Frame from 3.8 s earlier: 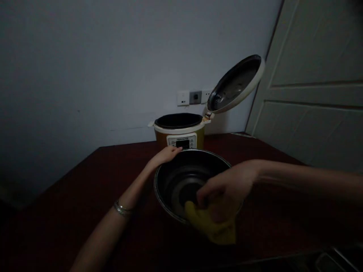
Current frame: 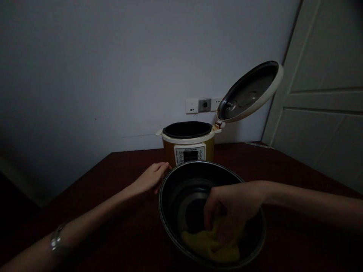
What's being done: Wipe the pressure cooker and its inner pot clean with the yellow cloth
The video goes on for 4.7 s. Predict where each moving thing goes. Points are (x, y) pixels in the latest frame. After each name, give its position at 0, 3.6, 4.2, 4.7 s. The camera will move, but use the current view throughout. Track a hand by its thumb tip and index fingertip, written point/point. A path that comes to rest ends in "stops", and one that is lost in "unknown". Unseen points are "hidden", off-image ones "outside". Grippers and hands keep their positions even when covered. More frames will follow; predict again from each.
yellow cloth with gray back: (210, 245) (225, 179) (232, 214) (175, 201)
left hand: (169, 162)/(172, 171) (176, 184)/(175, 181) (173, 184)/(172, 178) (173, 183)/(173, 180)
right hand: (223, 250)/(208, 235) (228, 176)/(223, 179) (237, 210)/(235, 209) (188, 216)/(178, 213)

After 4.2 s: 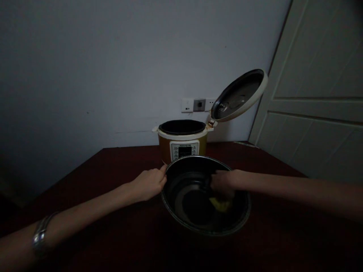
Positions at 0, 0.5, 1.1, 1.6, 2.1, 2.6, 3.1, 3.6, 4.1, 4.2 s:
yellow cloth with gray back: (220, 202) (169, 193) (170, 189) (171, 186) (171, 180) (173, 180) (175, 180) hidden hidden hidden
left hand: (169, 175)/(168, 171) (169, 175)/(168, 173) (168, 173)/(168, 169) (164, 168)/(170, 175) (170, 163)/(175, 162) (170, 171)/(173, 160) stops
right hand: (224, 198)/(222, 197) (181, 205)/(172, 203) unknown

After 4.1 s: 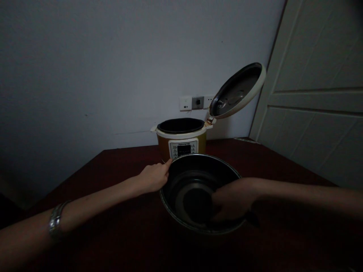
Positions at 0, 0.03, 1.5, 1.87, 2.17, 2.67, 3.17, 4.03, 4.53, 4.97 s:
gold inner pot with dark interior: (204, 196) (203, 196) (205, 199) (205, 195) (206, 196) (206, 195) (203, 190) (205, 195) (202, 194) (204, 188)
yellow cloth with gray back: hidden hidden hidden (213, 204) (211, 207) (204, 214) (193, 225) (193, 161) (188, 183) (180, 224)
right hand: (215, 221)/(228, 227) (221, 216)/(230, 217) unknown

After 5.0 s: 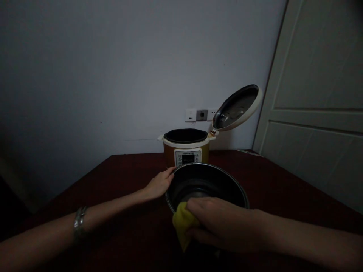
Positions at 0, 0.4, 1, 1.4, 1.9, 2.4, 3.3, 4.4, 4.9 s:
gold inner pot with dark interior: (207, 196) (208, 205) (207, 203) (207, 203) (209, 207) (209, 207) (210, 212) (205, 208) (202, 224)
yellow cloth with gray back: (185, 223) (166, 200) (206, 167) (255, 197) (236, 181) (217, 165) (259, 155) (254, 158) (202, 150)
left hand: (174, 173)/(178, 169) (155, 205)/(168, 186) (163, 177)/(172, 179) (166, 175)/(175, 180) (202, 157)/(211, 142) (213, 159)/(211, 148) (235, 208)/(213, 202) (210, 179)/(202, 183) (169, 184)/(173, 201)
right hand: (193, 237)/(191, 226) (171, 206)/(169, 200) (206, 165)/(206, 165) (245, 190)/(239, 190) unknown

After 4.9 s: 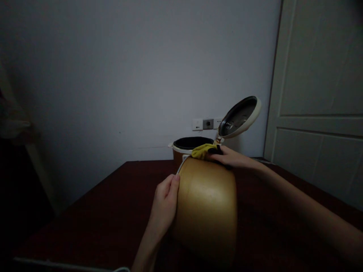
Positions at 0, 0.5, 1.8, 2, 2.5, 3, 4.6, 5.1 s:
gold inner pot with dark interior: (205, 208) (205, 212) (209, 213) (208, 217) (204, 211) (202, 207) (206, 206) (206, 202)
yellow cloth with gray back: (206, 152) (195, 195) (206, 166) (204, 183) (201, 183) (207, 156) (231, 155) (259, 180)
left hand: (179, 175)/(182, 189) (179, 183)/(182, 187) (178, 201)/(178, 221) (176, 200)/(180, 218) (172, 198)/(176, 214) (166, 194)/(170, 194) (174, 185)/(181, 178) (177, 192)/(184, 181)
right hand: (208, 156)/(203, 155) (204, 209)/(183, 186) (205, 179)/(191, 166) (204, 196)/(188, 180) (203, 205)/(182, 186) (213, 157)/(202, 160) (242, 163)/(227, 160) (257, 186)/(248, 170)

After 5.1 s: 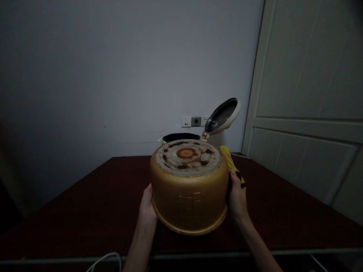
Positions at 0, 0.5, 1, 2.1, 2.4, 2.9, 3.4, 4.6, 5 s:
gold inner pot with dark interior: (189, 187) (191, 183) (192, 179) (185, 184) (188, 190) (185, 184) (186, 190) (184, 171) (179, 164)
yellow cloth with gray back: (232, 165) (221, 208) (190, 218) (173, 160) (178, 141) (192, 135) (195, 137) (184, 205) (177, 198)
right hand: (230, 170)/(224, 158) (211, 226)/(208, 216) (190, 255)/(169, 237) (179, 176)/(162, 171) (186, 142)/(176, 142) (201, 135)/(192, 137) (210, 144)/(198, 148) (182, 223)/(171, 216) (177, 221)/(165, 213)

